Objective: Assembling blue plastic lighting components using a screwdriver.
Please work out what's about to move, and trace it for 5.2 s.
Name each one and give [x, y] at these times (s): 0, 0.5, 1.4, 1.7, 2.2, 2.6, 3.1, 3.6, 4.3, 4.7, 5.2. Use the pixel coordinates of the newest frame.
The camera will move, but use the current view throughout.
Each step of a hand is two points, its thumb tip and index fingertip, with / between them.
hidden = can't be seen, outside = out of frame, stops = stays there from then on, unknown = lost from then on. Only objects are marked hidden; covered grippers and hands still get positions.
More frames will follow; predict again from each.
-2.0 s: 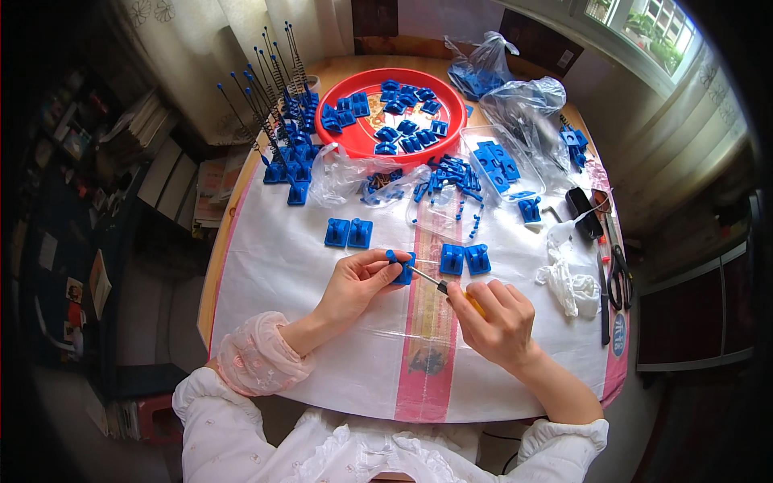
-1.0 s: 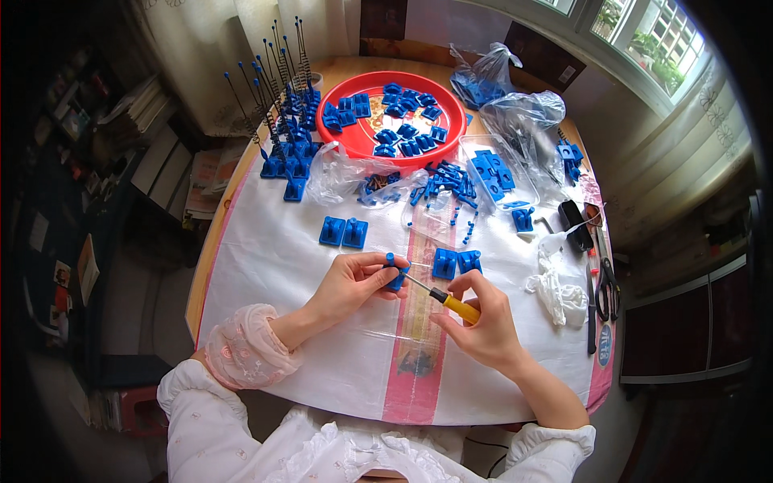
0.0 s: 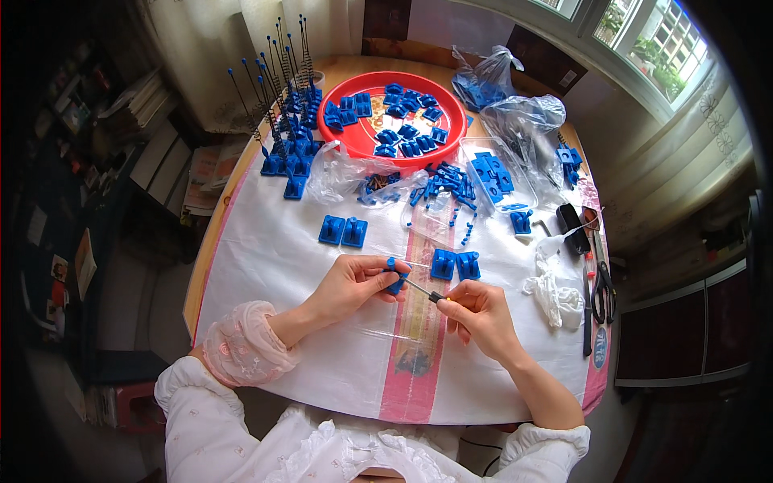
yellow and black screwdriver: [437, 298] [438, 301] [433, 303] [438, 309] [436, 298] [442, 292] [470, 315] [427, 377] [425, 391] [471, 311] [441, 284]
blue plastic base with swivel stem: [395, 277] [394, 277] [393, 277] [395, 280] [396, 275] [397, 272] [404, 283] [409, 297] [412, 300] [405, 283] [393, 262]
left hand: [396, 275]/[409, 268] [396, 273]/[408, 267] [396, 276]/[409, 269] [397, 279]/[411, 271] [399, 282]/[412, 266] [398, 281]/[408, 258] [403, 294]/[413, 274] [407, 310]/[420, 290] [408, 314]/[421, 292] [403, 294]/[414, 272] [389, 265]/[399, 248]
right hand: [440, 304]/[444, 308] [441, 310]/[451, 304] [439, 303]/[437, 306] [449, 294]/[439, 313] [436, 307]/[447, 304] [445, 303]/[453, 291] [444, 310]/[459, 316] [420, 348]/[439, 351] [414, 363]/[434, 364] [448, 299]/[465, 291] [454, 296]/[458, 285]

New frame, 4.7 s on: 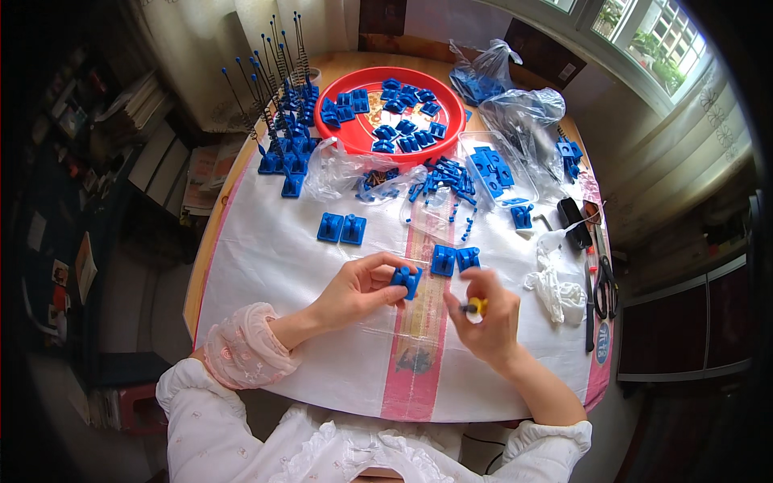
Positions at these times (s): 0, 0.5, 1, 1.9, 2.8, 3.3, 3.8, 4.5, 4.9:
yellow and black screwdriver: [472, 308] [442, 281] [440, 287] [438, 291] [441, 296] [438, 296] [439, 297] stops
blue plastic base with swivel stem: [406, 280] [393, 259] [393, 266] [389, 267] [392, 272] stops
left hand: [404, 291]/[415, 269] [389, 263]/[399, 245] [392, 269]/[404, 254] [393, 275]/[405, 258] [395, 280]/[407, 264] [395, 279]/[407, 264] [397, 282]/[409, 266] stops
right hand: [449, 296]/[467, 287] [455, 293]/[460, 282] [455, 296]/[459, 279] [447, 304]/[450, 294] [450, 305]/[459, 305] [445, 300]/[444, 310] [439, 305]/[448, 301] [440, 306]/[447, 309] [439, 312]/[455, 308]

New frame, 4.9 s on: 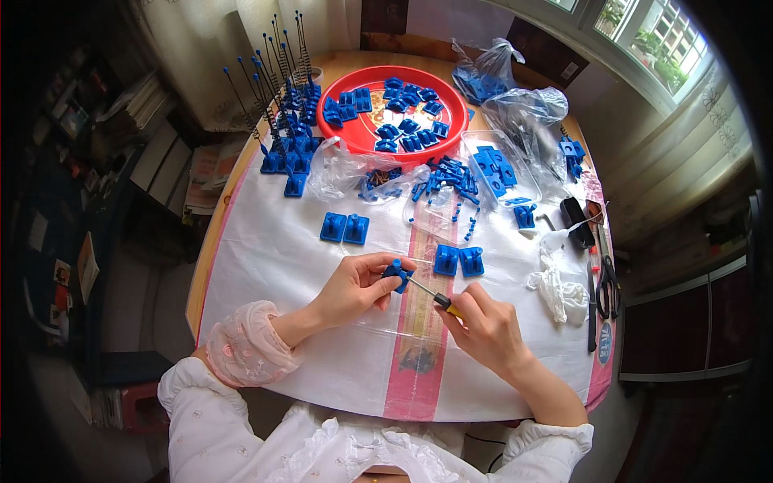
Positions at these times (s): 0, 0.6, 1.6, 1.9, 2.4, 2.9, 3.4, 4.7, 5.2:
yellow and black screwdriver: [443, 302] [442, 302] [464, 283] [451, 290] [447, 309] [446, 315] [446, 313] [448, 312] [445, 318]
blue plastic base with swivel stem: [396, 275] [399, 276] [392, 261] [421, 303] [420, 315] stops
left hand: [401, 284]/[413, 267] [402, 285]/[413, 268] [398, 261]/[404, 251] [418, 301]/[426, 293] [416, 329]/[424, 303] [423, 333]/[423, 312] [422, 334]/[424, 309] [422, 334]/[423, 309] [416, 317]/[421, 305]
right hand: [442, 311]/[457, 307] [439, 313]/[457, 307] [456, 292]/[464, 294] [440, 300]/[447, 286] [428, 314]/[428, 299] [428, 317]/[428, 306] [429, 320]/[432, 309] [430, 320]/[433, 311] [426, 318]/[426, 303]

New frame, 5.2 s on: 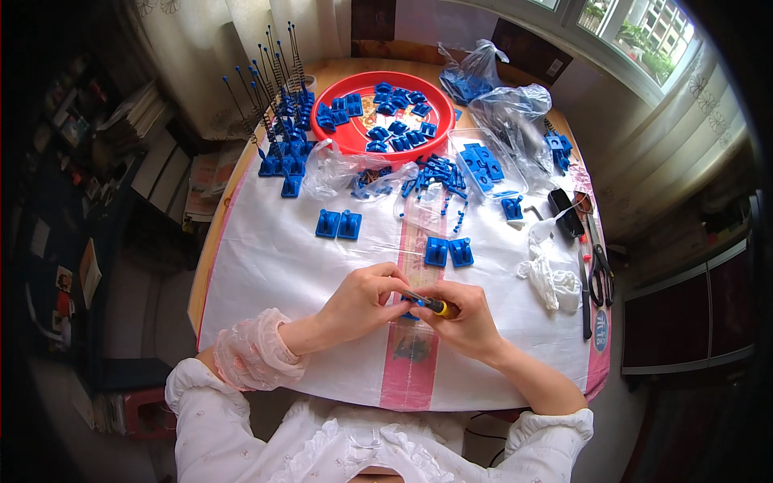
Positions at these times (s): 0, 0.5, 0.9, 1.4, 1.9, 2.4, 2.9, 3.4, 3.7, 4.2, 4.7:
yellow and black screwdriver: [436, 305] [443, 300] [440, 302] [437, 303] [476, 284] [478, 273] [438, 273] [432, 277] [436, 277] [435, 282] [436, 287]
blue plastic base with swivel stem: [412, 308] [356, 235] [374, 224] stops
blue plastic base with swivel stem: [436, 251] [436, 251] [436, 251] [436, 251] [436, 251] [432, 256] [391, 266] [387, 262] [390, 258] [391, 258] [390, 269]
left hand: [408, 306]/[412, 294] [354, 235]/[351, 227] [375, 218]/[372, 212] [371, 222]/[367, 213] [399, 232]/[401, 215] [433, 251]/[434, 239] [387, 249]/[394, 250] [384, 257]/[391, 251] [383, 265]/[388, 244] [385, 264]/[394, 248] [387, 275]/[394, 260]
right hand: [417, 306]/[416, 292] [425, 298]/[421, 282] [423, 298]/[419, 286] [426, 305]/[418, 288] [449, 280]/[449, 264] [455, 270]/[455, 253] [435, 286]/[445, 273] [438, 289]/[443, 274] [445, 288]/[448, 276] [446, 292]/[447, 277] [445, 295]/[449, 286]

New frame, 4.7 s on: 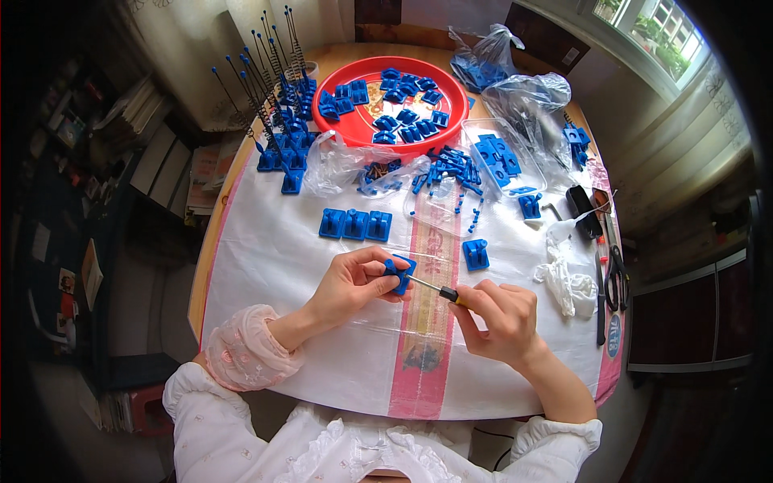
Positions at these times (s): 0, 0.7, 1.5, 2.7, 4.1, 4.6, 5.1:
right hand: [459, 303]/[464, 294] [453, 298]/[453, 299] [451, 297]/[462, 300] [444, 305]/[450, 304] [447, 296]/[456, 290] [444, 297]/[451, 285] [445, 297]/[451, 286]

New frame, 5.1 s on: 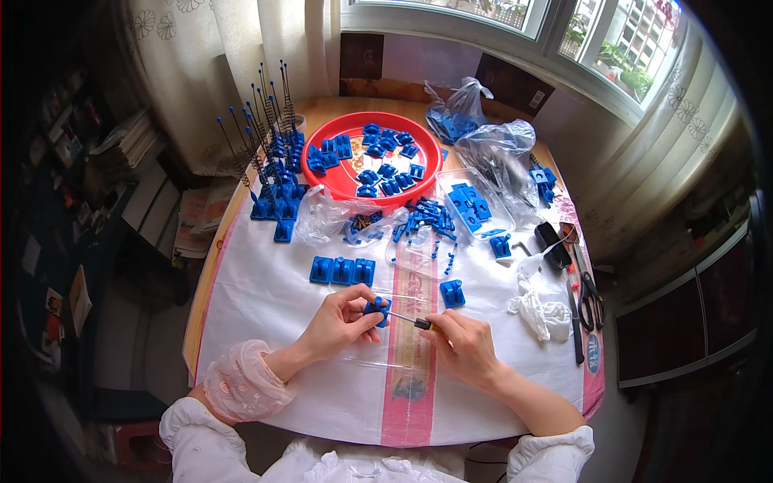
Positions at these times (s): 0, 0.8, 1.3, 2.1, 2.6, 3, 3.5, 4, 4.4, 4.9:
right hand: [426, 332]/[431, 322] [427, 329]/[421, 331] [424, 331]/[422, 325] [430, 331]/[438, 320] [438, 322]/[442, 322] [430, 334]/[437, 325] [430, 329]/[431, 326] [430, 331]/[431, 334] [432, 333]/[440, 323] [433, 328]/[421, 343]

